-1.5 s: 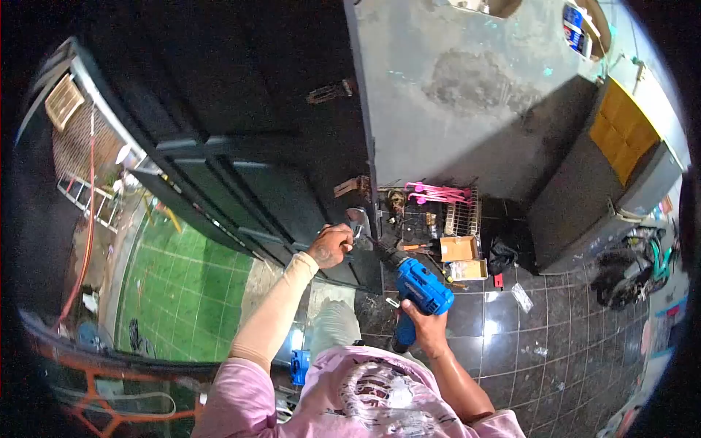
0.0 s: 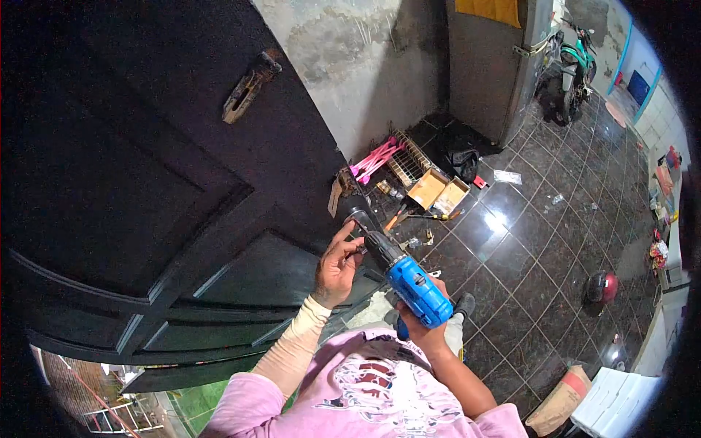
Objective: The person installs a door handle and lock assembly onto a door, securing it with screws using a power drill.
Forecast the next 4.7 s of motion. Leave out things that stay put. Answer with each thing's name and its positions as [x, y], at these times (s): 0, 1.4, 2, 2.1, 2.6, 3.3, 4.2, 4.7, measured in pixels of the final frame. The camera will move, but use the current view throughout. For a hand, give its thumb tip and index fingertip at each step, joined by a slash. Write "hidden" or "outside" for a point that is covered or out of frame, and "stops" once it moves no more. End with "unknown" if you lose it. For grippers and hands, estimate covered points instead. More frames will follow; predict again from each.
black paneled door: [181, 203] [179, 205] [187, 204] [189, 202] [190, 203] [185, 207] [181, 215] [182, 220]
right hand: [399, 303]/[420, 277] [385, 308]/[402, 292] [387, 308]/[396, 295] [385, 308]/[403, 290] [387, 306]/[389, 297] [385, 301]/[388, 292] [390, 300]/[397, 286] [394, 298]/[397, 284]

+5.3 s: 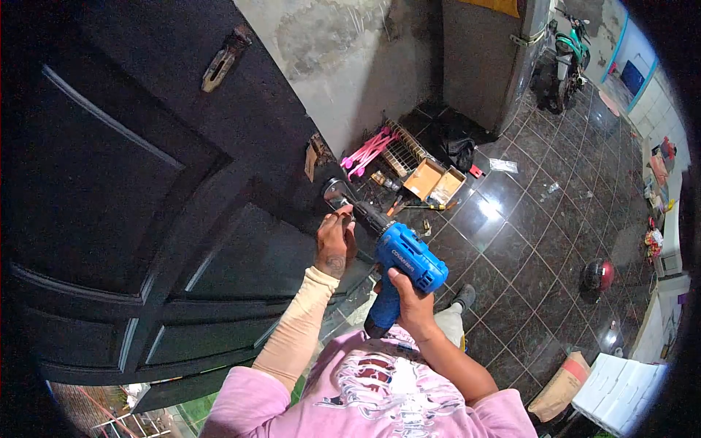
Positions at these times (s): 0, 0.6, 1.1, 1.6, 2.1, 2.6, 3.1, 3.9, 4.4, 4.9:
blue cordless drill: [409, 258] [419, 257] [399, 219] [387, 210] [381, 204] [388, 209] [412, 281] [414, 283] [427, 297] [443, 302]
silver screw: hidden hidden hidden hidden hidden hidden hidden hidden [375, 244] [366, 231]
left hand: [349, 223]/[349, 212] [325, 227]/[322, 227] [329, 211]/[335, 203] [324, 189]/[332, 189] [324, 192]/[332, 192] [301, 236]/[309, 230] [319, 227]/[326, 217] [334, 222]/[338, 215] [371, 246]/[372, 240] [397, 260]/[400, 259]
right hand: [391, 272]/[393, 259] [415, 263]/[404, 253] [388, 225]/[376, 211] [375, 216]/[358, 208] [365, 210]/[350, 203] [373, 217]/[358, 212] [396, 299]/[399, 280] [398, 300]/[402, 281] [418, 311]/[425, 286] [434, 314]/[440, 298]

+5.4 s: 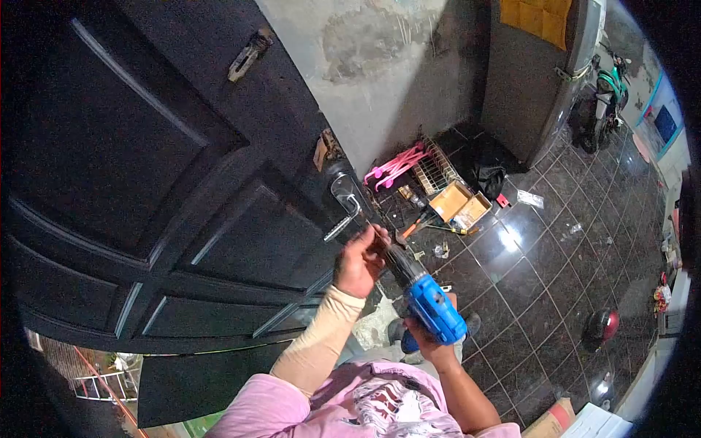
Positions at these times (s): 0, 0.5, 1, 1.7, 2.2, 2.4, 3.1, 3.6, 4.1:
blue cordless drill: [432, 306] [409, 264] [406, 256] [405, 250] [403, 248] [401, 247] stops
black paneled door: [181, 181] [181, 181] [181, 181] [181, 181] [168, 187] [168, 180] [170, 174] stops
silver screw: [365, 221] [353, 195] [347, 188] [349, 189] [343, 186] [344, 187] [345, 182] stops
left hand: [367, 229]/[376, 230] [344, 193]/[353, 194] [341, 187]/[350, 187] [349, 178]/[356, 152] [333, 176]/[335, 134] [329, 173]/[332, 130] [332, 167]/[329, 133] [335, 176]/[325, 133] [333, 175]/[324, 132]
right hand: [408, 320]/[420, 304] [388, 280]/[401, 267] [385, 271]/[399, 256] [384, 268]/[397, 253] [377, 269]/[388, 249] [376, 265]/[388, 247] stops

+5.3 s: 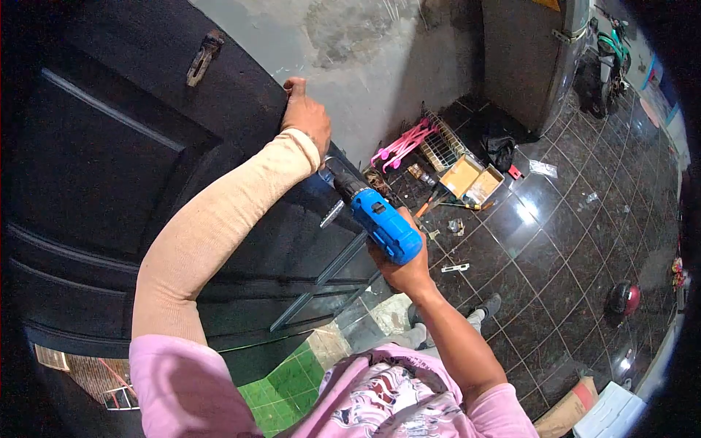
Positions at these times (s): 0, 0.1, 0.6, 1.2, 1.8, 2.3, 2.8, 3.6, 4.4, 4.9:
blue cordless drill: [382, 223] [378, 226] [376, 227] [380, 219] [379, 222] [467, 237] [542, 214] [547, 185] [566, 201] [545, 195]
black paneled door: [162, 186] [162, 185] [165, 186] [168, 181] [162, 182] [170, 189] [156, 172] [140, 215] [153, 298] [174, 287]
left hand: [316, 164]/[301, 127] [315, 164]/[301, 128] [313, 159]/[301, 129] [315, 158]/[303, 127] [312, 154]/[303, 125] [323, 160]/[310, 121] [380, 147]/[371, 124] [366, 200]/[361, 208] [423, 241]/[390, 266] [412, 240]/[393, 281]
right hand: [371, 244]/[385, 227] [370, 245]/[386, 228] [369, 248]/[383, 228] [375, 241]/[388, 219] [375, 242]/[385, 219] [451, 254]/[452, 245] [535, 226]/[534, 220] [549, 200]/[543, 203] [566, 219]/[560, 213] [550, 211]/[543, 207]

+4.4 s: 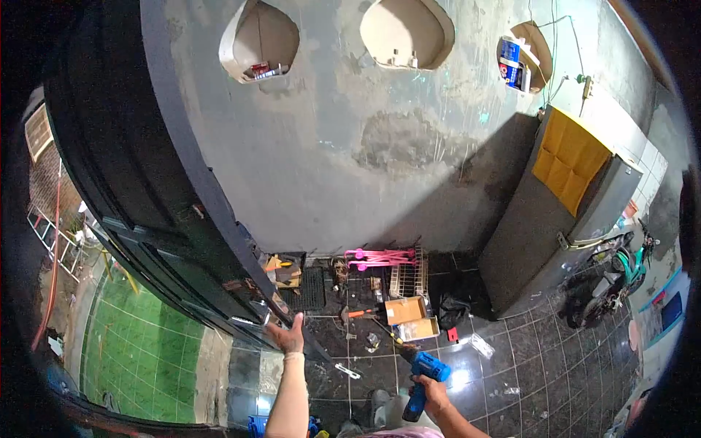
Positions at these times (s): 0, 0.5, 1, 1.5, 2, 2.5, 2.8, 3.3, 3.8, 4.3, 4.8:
blue cordless drill: [427, 369] [425, 357] [405, 361] [497, 280] [568, 244] [562, 225] [556, 221] [547, 223] [500, 283] [431, 339] [381, 361]
black paneled door: [153, 219] [166, 226] [167, 218] [265, 234] stops
left hand: [300, 316]/[272, 314] [296, 311]/[267, 324] [293, 315]/[267, 326] [441, 335]/[424, 335] [509, 250]/[506, 252] [529, 176]/[525, 176] [531, 126]/[527, 125] [586, 161]/[583, 155] [412, 300]/[406, 301] [309, 365]/[296, 362] [326, 398]/[329, 399]
right hand: [415, 380]/[416, 374] [419, 370]/[418, 365] [398, 372]/[396, 369] [496, 290]/[486, 288] [565, 245]/[557, 242] [561, 227]/[553, 226] [555, 221]/[548, 222] [545, 224]/[538, 227] [500, 291]/[490, 291] [426, 342]/[422, 343] [377, 362]/[376, 364]

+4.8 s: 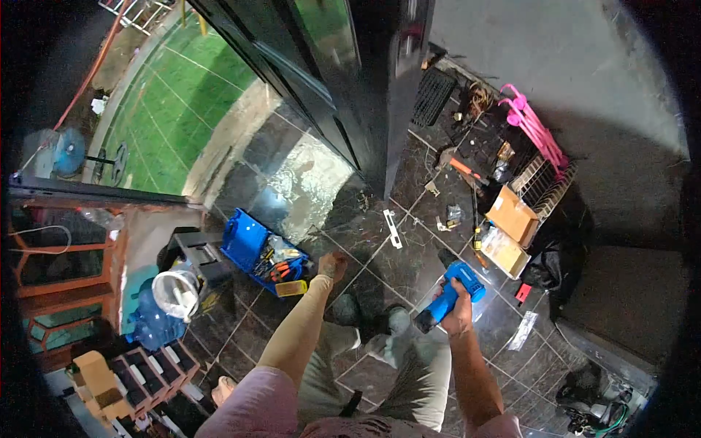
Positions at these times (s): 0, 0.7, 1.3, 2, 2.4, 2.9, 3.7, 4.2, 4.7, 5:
blue cordless drill: [460, 284] [451, 261] [449, 298] [434, 290] [434, 288] [430, 287] [454, 300] [472, 309] [457, 290] [404, 311]
silver screw: hidden hidden [406, 255] [400, 249] [399, 245] [397, 235] [444, 253] [452, 223] [475, 138] [448, 162]
left hand: [341, 253]/[344, 256] [358, 230]/[359, 230] [395, 248]/[396, 251] [396, 244]/[396, 246] [396, 241]/[397, 242] [396, 232]/[396, 235] [441, 265]/[448, 260] [412, 274]/[425, 261] [292, 102]/[258, 75] outside
right hand: [454, 280]/[449, 278] [444, 263]/[442, 259] [442, 302]/[437, 295] [425, 294]/[421, 287] [425, 292]/[420, 285] [417, 295]/[419, 285] [443, 311]/[436, 289] [454, 327]/[444, 298] [431, 304]/[431, 252] [370, 312]/[398, 270]

